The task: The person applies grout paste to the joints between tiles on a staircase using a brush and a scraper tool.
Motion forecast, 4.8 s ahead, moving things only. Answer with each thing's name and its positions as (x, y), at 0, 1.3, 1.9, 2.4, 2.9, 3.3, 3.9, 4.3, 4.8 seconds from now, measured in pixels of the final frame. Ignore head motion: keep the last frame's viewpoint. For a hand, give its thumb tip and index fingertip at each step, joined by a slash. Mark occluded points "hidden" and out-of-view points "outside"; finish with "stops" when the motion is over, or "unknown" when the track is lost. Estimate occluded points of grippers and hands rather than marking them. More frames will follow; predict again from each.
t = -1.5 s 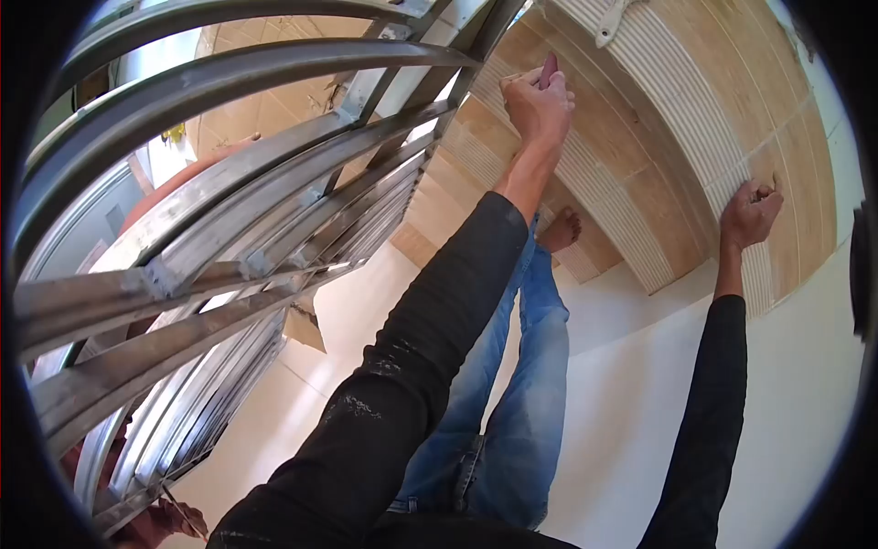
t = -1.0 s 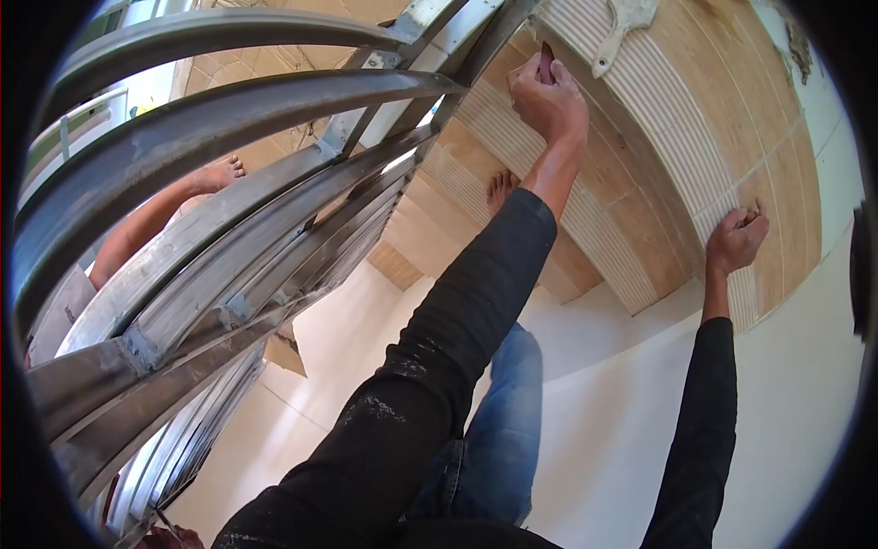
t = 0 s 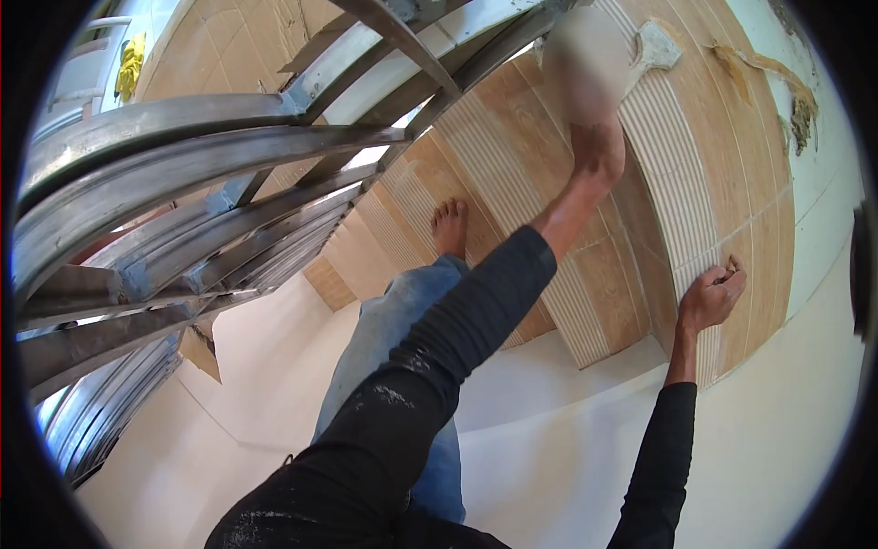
folded reddish-brown sandpaper: hidden hidden (560, 71) (559, 83) (561, 88) (567, 84) (552, 73) (576, 77) (580, 73)
left hand: (608, 87)/(562, 54) (606, 86)/(559, 41) (585, 91)/(556, 66) (553, 75)/(556, 67) (556, 81)/(561, 73) (568, 87)/(551, 70) (573, 89)/(548, 62) (594, 95)/(552, 51) (599, 102)/(580, 87)

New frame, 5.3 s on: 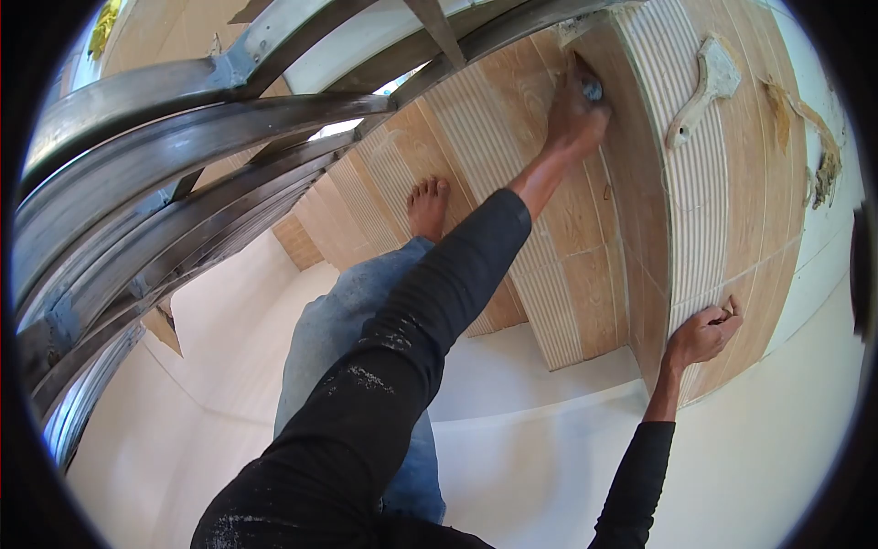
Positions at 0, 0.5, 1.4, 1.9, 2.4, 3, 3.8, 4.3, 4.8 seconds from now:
folded reddish-brown sandpaper: (587, 80) (587, 78) (558, 48) (564, 49) (568, 54) (582, 82) (578, 73) (555, 56) (581, 99)
left hand: (601, 104)/(574, 61) (595, 109)/(570, 63) (569, 63)/(553, 48) (574, 69)/(556, 40) (587, 84)/(562, 53) (585, 82)/(562, 50) (580, 73)/(569, 52) (575, 90)/(559, 53) (598, 132)/(572, 77)

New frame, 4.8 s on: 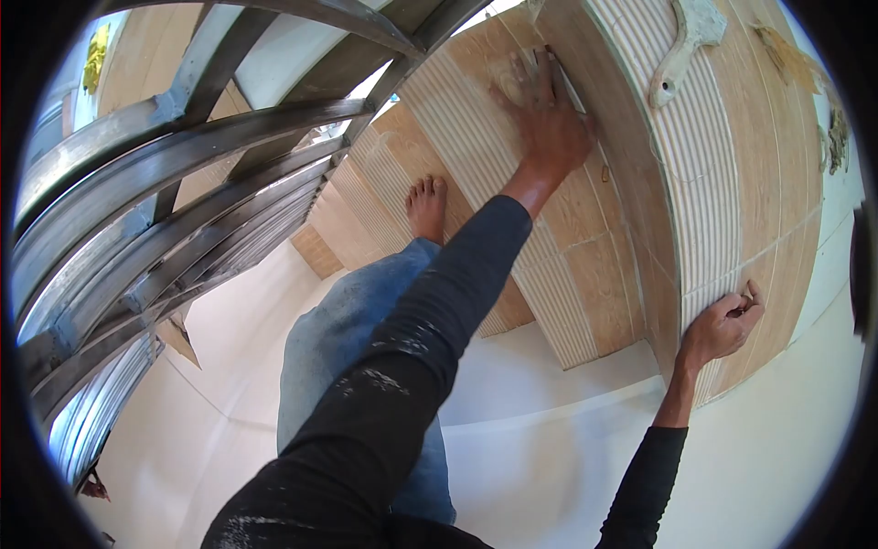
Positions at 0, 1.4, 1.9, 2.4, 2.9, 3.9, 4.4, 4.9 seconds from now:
folded reddish-brown sandpaper: (561, 74) (539, 53) (523, 48) (580, 56) (607, 58) (559, 268) (484, 352) (451, 302)
white paintbrush: (687, 40) (687, 40) (687, 40) (687, 40) (687, 40) (687, 40) (687, 40) (632, 202)
thin bent metal scraper: (749, 292) (750, 293) (751, 292) (753, 296) (751, 296) (758, 303) (519, 361) (484, 284)
left hand: (584, 108)/(547, 51) (567, 107)/(536, 47) (543, 69)/(513, 36) (614, 67)/(549, 21) (675, 113)/(565, 10) (557, 283)/(564, 259) (512, 367)/(521, 359) (483, 304)/(489, 309)
right hand: (739, 299)/(751, 285) (738, 299)/(750, 284) (737, 300)/(748, 286) (739, 300)/(754, 286) (739, 296)/(756, 284) (739, 301)/(761, 292) (531, 365)/(571, 307) (690, 64)/(746, 75)

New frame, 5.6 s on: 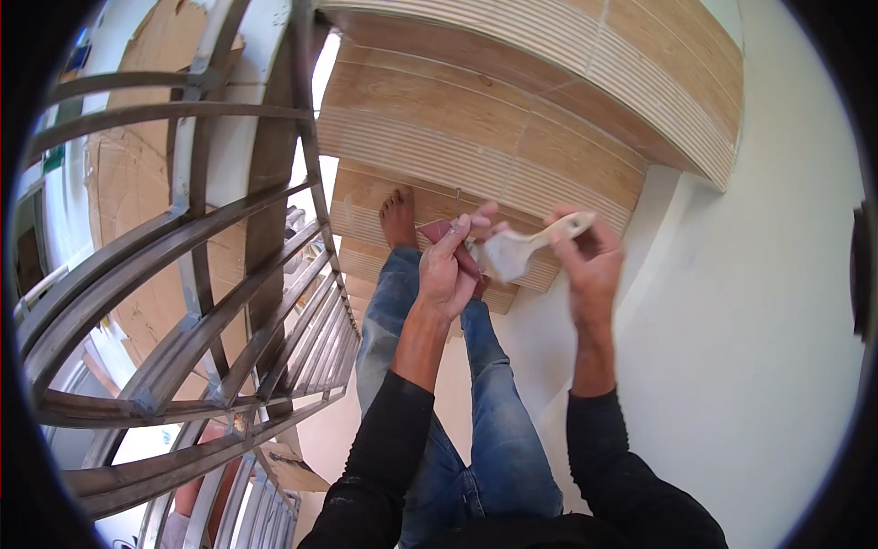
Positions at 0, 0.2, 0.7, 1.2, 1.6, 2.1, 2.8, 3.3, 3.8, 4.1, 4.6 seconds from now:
folded reddish-brown sandpaper: (447, 242) (468, 244) (459, 243) (397, 236) (368, 231) (392, 224) (366, 222) (348, 225) (347, 228) (345, 223) (346, 215)
white paintbrush: (528, 246) (537, 262) (521, 174) (479, 150) (508, 159) (515, 136) (464, 91) (364, 73) (356, 92) (461, 135) (665, 118)
thin bent metal scraper: (458, 203) (488, 219) (449, 229) (402, 206) (364, 188) (382, 216) (350, 187) (329, 193) (329, 193) (329, 190) (330, 182)
left hand: (454, 216)/(477, 215) (495, 232)/(504, 237) (478, 221)/(485, 219) (395, 203)/(413, 202) (367, 198)/(385, 196) (403, 198)/(421, 200) (359, 190)/(376, 187) (340, 196)/(358, 191) (340, 198)/(357, 194) (339, 192)/(357, 188) (341, 182)/(359, 180)
right hand: (551, 233)/(555, 213) (527, 266)/(525, 250) (510, 175)/(517, 157) (470, 144)/(475, 128) (502, 144)/(512, 132) (510, 126)/(519, 120) (467, 82)/(474, 78) (370, 63)/(376, 52) (353, 80)/(355, 74) (455, 120)/(462, 113) (682, 113)/(677, 101)

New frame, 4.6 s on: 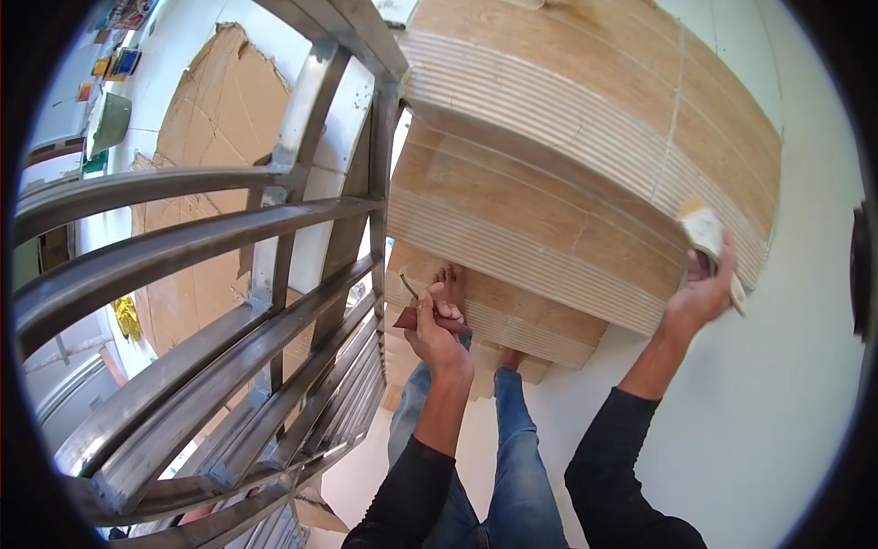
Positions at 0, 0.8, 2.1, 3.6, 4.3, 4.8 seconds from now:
folded reddish-brown sandpaper: (423, 321) (476, 311) (554, 321) (704, 91) (706, 86) (753, 218)
white paintbrush: (712, 247) (683, 152) (727, 228) (733, 145) stops
thin bent metal scraper: (409, 287) (473, 274) (582, 291) (762, 266) (772, 246) (768, 188)
left hand: (420, 290)/(437, 288) (482, 283)/(497, 283) (586, 308)/(593, 310) (704, 99)/(710, 79) (708, 103)/(710, 79) (744, 224)/(757, 215)
right hand: (728, 249)/(725, 231) (702, 143)/(696, 133) (756, 241)/(741, 226) (770, 254)/(759, 250) (773, 239)/(770, 241) (771, 184)/(777, 184)

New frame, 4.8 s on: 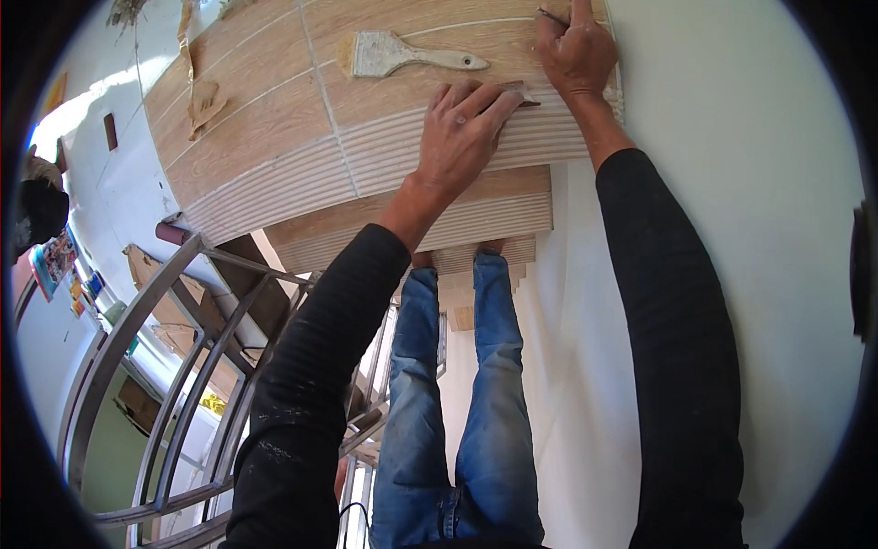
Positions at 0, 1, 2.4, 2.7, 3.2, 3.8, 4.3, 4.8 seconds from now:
folded reddish-brown sandpaper: (516, 96) (521, 85) (506, 93) (510, 97) (519, 88) (572, 85) (551, 91) (617, 84)
thin bent metal scraper: (551, 16) (569, 21) (577, 23) (577, 96) (562, 221) (502, 358) (500, 358) (495, 359)
left hand: (503, 114)/(518, 89) (514, 150)/(546, 92) (510, 119)/(522, 92) (528, 105)/(527, 93) (524, 99)/(523, 84) (571, 96)/(571, 83) (560, 96)/(553, 80) (616, 94)/(610, 81)
right hand: (548, 10)/outside (564, 3)/outside (565, 3)/(577, 5) (579, 32)/(587, 28) (557, 206)/(562, 198) (495, 352)/(495, 345) (494, 354)/(496, 349) (489, 355)/(490, 352)

